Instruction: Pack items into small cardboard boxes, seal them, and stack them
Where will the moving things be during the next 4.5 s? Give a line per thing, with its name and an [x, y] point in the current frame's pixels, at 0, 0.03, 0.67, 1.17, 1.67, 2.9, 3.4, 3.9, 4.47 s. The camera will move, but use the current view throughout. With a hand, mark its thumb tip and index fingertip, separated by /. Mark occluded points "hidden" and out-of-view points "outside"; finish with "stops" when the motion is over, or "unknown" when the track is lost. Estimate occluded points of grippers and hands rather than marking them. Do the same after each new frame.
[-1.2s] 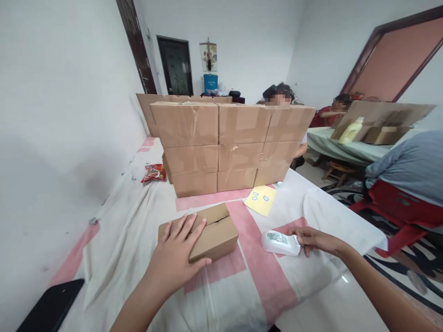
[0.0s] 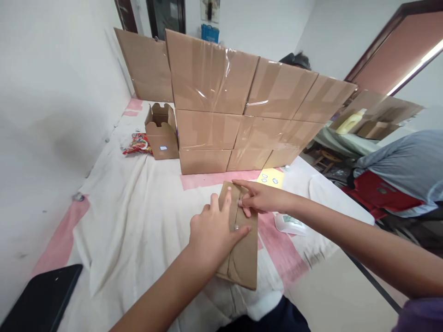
small cardboard box with taped flaps: [239, 235] [238, 235] [239, 234] [238, 235] [240, 233] [248, 223] stops
yellow sticker sheet: [271, 179] [271, 179] [271, 179] [271, 179] [271, 179] [267, 182] [267, 184] [264, 188] [265, 188]
left hand: [244, 222]/[226, 190] [243, 223]/[227, 191] [245, 225]/[224, 192] [242, 225]/[229, 200] [246, 223]/[236, 201] [235, 230]/[248, 216] unknown
right hand: [239, 206]/[233, 181] [238, 206]/[233, 181] [234, 209]/[227, 182] [234, 208]/[230, 190] unknown

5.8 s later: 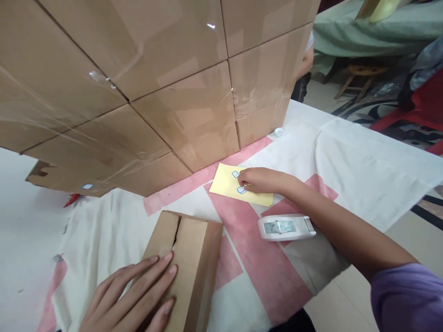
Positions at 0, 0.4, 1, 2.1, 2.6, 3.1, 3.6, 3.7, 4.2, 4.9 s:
small cardboard box with taped flaps: [181, 273] [180, 272] [180, 274] [162, 275] [162, 282] [161, 283] [160, 282] [161, 281] [158, 285] [155, 293]
yellow sticker sheet: [240, 185] [240, 185] [242, 186] [243, 198] stops
small blue-bordered label: hidden hidden hidden [219, 244] [214, 246] [212, 247] [210, 247] [210, 246] hidden hidden
left hand: [159, 298]/[175, 269] [156, 299]/[174, 269] [158, 300]/[174, 269] [134, 331]/[140, 302] outside/[124, 318] outside/[129, 309] outside/[132, 305] [136, 331]/[132, 305] [140, 331]/[135, 306] [141, 331]/[133, 304]
right hand: [249, 186]/[246, 190] [248, 188]/[247, 190] [242, 178]/[248, 182] [221, 236]/[223, 242] [211, 243]/[213, 240] [207, 241]/[213, 232] [215, 248]/[210, 246] [219, 258]/[207, 250] [229, 281]/[209, 247] [231, 282]/[209, 245]

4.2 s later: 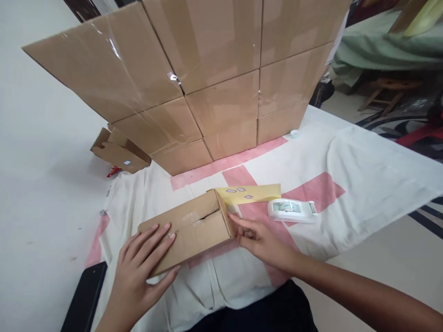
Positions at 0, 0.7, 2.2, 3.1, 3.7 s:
yellow sticker sheet: [249, 194] [249, 194] [254, 170] [259, 168] [254, 166]
right hand: [241, 239]/[227, 214] [242, 240]/[226, 213] [268, 176]/[263, 169] [250, 158]/[255, 151] [245, 165]/[250, 158]

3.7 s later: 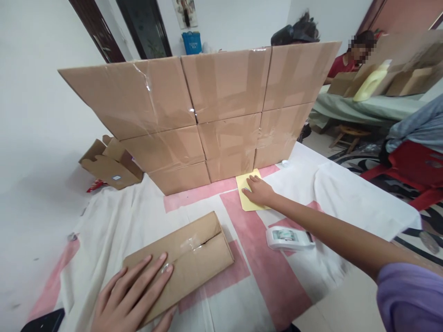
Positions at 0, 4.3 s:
left hand: [166, 300]/[171, 268] [95, 190]/[98, 191]
right hand: [242, 189]/[246, 182] [126, 184]/[126, 164]

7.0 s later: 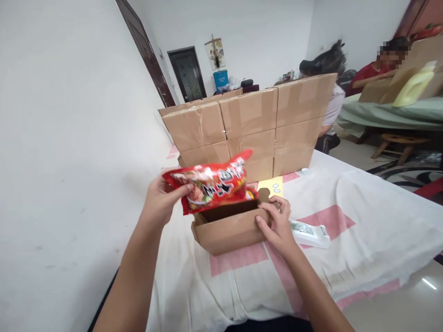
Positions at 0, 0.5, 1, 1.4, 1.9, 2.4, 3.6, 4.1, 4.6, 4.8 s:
small cardboard box with notched flaps: [230, 224] [233, 224] [235, 226] [232, 226] [229, 231] [231, 233] [236, 231] [237, 231] stops
red snack packet: [211, 184] [218, 191] [231, 218] [231, 218] [231, 218] hidden hidden hidden hidden hidden
left hand: [193, 185]/[184, 173] [207, 194]/[199, 192] [221, 217]/[221, 221] [220, 239]/[222, 233] [210, 230]/[203, 213] [209, 225]/[217, 213] [233, 240]/[231, 217] stops
right hand: [259, 215]/[258, 208] [260, 216]/[258, 207] [263, 217]/[274, 194] [257, 221]/[252, 216] [255, 222]/[249, 214] [255, 218]/[259, 196] [315, 234]/[321, 231] [327, 234]/[329, 234] [327, 235]/[328, 235] [324, 233]/[328, 239]

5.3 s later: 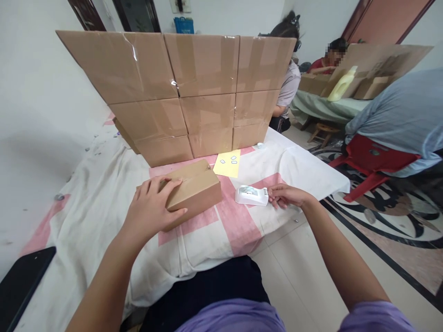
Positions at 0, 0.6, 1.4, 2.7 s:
small cardboard box with notched flaps: [187, 192] [186, 192] [182, 195] [173, 197]
piece of clear tape: [269, 194] [268, 194] [202, 170] [194, 179]
left hand: [184, 206]/[179, 183] [182, 205]/[178, 183] [194, 209]/[192, 184] [182, 202]/[182, 183]
right hand: [268, 196]/[272, 200] [267, 198]/[270, 201] [199, 169]/[216, 178] [197, 177]/[196, 182]

